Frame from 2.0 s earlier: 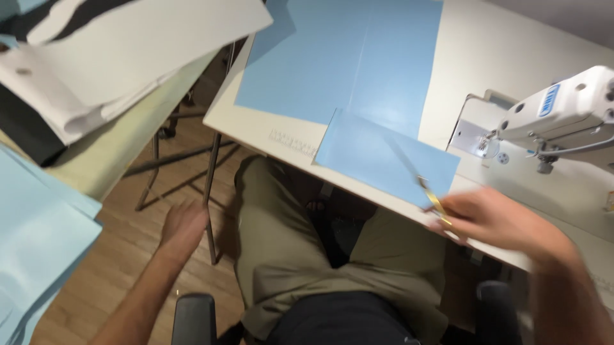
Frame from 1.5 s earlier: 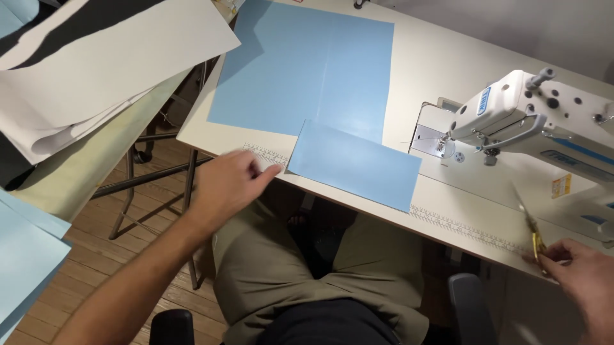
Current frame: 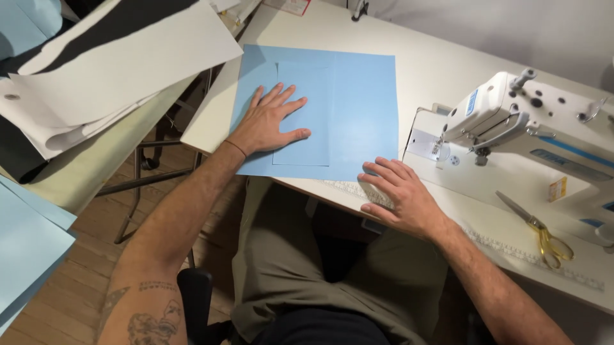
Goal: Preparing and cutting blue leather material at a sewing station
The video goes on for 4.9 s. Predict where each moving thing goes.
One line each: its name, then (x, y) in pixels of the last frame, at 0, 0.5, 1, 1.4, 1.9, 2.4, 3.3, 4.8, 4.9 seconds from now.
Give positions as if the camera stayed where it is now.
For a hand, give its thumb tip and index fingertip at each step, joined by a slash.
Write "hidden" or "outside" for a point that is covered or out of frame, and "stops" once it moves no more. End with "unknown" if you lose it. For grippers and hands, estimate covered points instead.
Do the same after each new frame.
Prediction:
small blue leather rectangle: (302, 114) (308, 117) (308, 117) (309, 117) (308, 121) (309, 121) (308, 124) (292, 158) (288, 169)
large blue leather sheet: (319, 113) (318, 115) (318, 114) (317, 113) (317, 113) (321, 113) (316, 115) (304, 145) (293, 154)
left hand: (311, 133)/(305, 101) (317, 141)/(312, 103) (318, 143)/(313, 104) (318, 141)/(313, 103) (316, 149)/(313, 108) (318, 150)/(314, 107) (317, 151)/(312, 109) (311, 168)/(306, 113) (298, 177)/(296, 124)
right hand: (362, 209)/(360, 176) (363, 209)/(362, 180) (371, 186)/(375, 153) (370, 185)/(374, 152) (369, 184)/(374, 151) (369, 184)/(374, 151) (328, 107)/(332, 84) (313, 140)/(319, 113) (301, 151)/(310, 122)

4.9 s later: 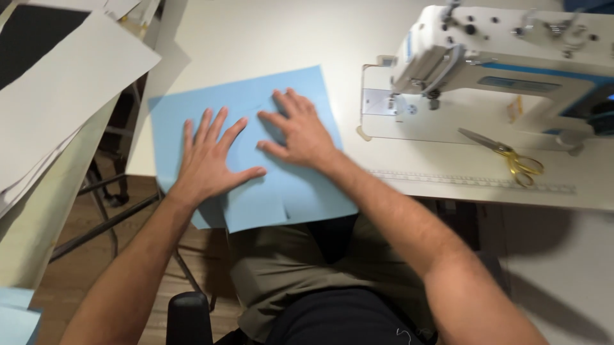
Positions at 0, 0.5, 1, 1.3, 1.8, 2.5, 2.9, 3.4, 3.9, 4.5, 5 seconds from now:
small blue leather rectangle: (252, 169) (303, 198) (366, 178) (370, 170) (366, 167) (367, 163) (367, 158) stops
large blue leather sheet: (250, 153) (308, 184) (377, 169) (375, 156) (374, 156) (373, 149) (371, 145) (371, 143) (370, 144) (374, 150) (375, 149)
left hand: (264, 175)/(245, 121) (326, 247)/(314, 181) (394, 222)/(383, 159) (393, 204)/(381, 142) (389, 208)/(381, 145) (391, 183)/(380, 122) (389, 174)/(379, 112) (388, 173)/(380, 111) (387, 174)/(379, 111) stops
right hand: (260, 147)/(259, 114) (323, 211)/(326, 174) (391, 194)/(396, 156) (389, 179)/(394, 138) (385, 182)/(394, 140) (384, 161)/(393, 119) (383, 152)/(392, 113) (384, 150)/(392, 111) (382, 150)/(392, 111) (529, 152)/(557, 137) (530, 152)/(560, 135)

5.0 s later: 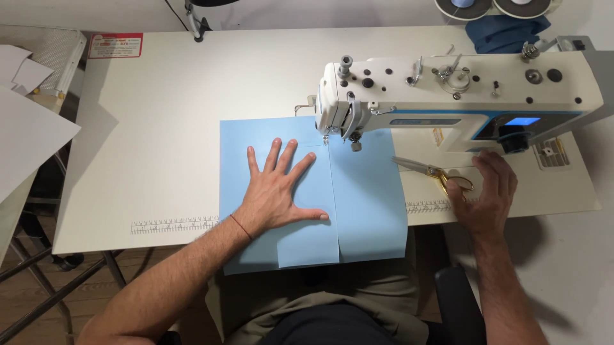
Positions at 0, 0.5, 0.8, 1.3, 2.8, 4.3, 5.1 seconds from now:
right hand: (452, 179)/(474, 161) (448, 182)/(472, 160) (447, 181)/(471, 162) (457, 178)/(475, 165) (462, 174)/(467, 184) (356, 255)/(354, 196) (353, 269)/(354, 198)

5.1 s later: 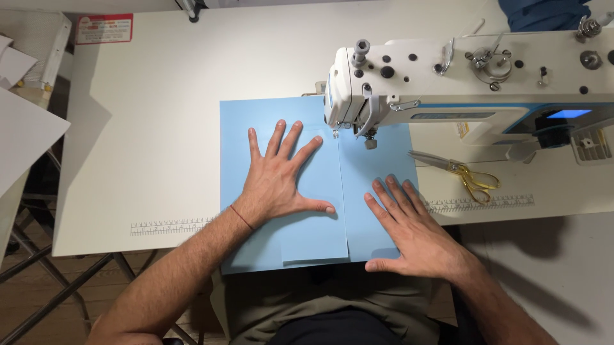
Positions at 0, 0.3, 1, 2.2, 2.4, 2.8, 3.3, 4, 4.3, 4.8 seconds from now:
small blue leather rectangle: (313, 195) (314, 192) (312, 188) (313, 187) (313, 187) (313, 184) (314, 179) (312, 167) (313, 164) (313, 157)
large blue leather sheet: (320, 181) (320, 180) (321, 176) (322, 175) (321, 174) (321, 172) (322, 168) (320, 156) (320, 153) (319, 147)
left hand: (335, 212)/(320, 139) (335, 212)/(321, 139) (335, 213)/(318, 147) (333, 226)/(316, 148) (332, 227)/(316, 148) (332, 223)/(316, 145) (333, 220)/(315, 140) (331, 203)/(313, 127) (332, 201)/(313, 124) (331, 194)/(312, 118)
right hand: (364, 272)/(366, 197) (368, 275)/(369, 198) (371, 278)/(369, 198) (379, 278)/(368, 193) (375, 279)/(367, 195) (370, 268)/(368, 191) (368, 259)/(369, 186) (367, 244)/(372, 177) (368, 239)/(374, 175) (368, 235)/(376, 170)

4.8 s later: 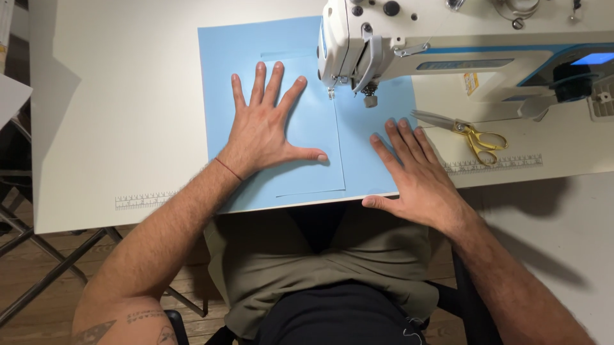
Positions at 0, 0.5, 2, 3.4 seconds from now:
small blue leather rectangle: (304, 122) (303, 115) (301, 97) (300, 93)
large blue leather sheet: (311, 110) (310, 105) (308, 88) (310, 83)
left hand: (325, 161)/(303, 77) (323, 155)/(301, 71) (321, 134)/(299, 50) (323, 123)/(303, 44)
right hand: (364, 203)/(373, 134) (367, 199)/(378, 133) (352, 220)/(356, 152) (351, 221)/(356, 155)

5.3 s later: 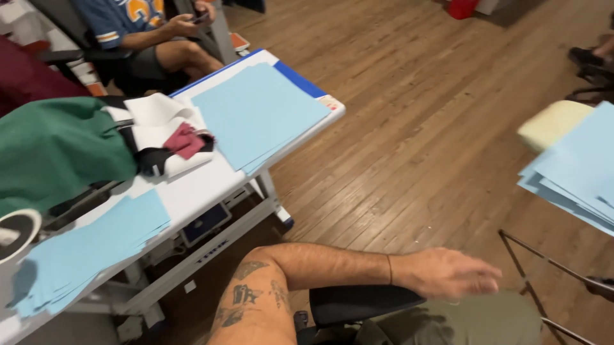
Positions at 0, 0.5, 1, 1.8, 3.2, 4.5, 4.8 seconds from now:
left hand: (482, 292)/(500, 276) (451, 243)/(461, 242) outside outside outside outside outside

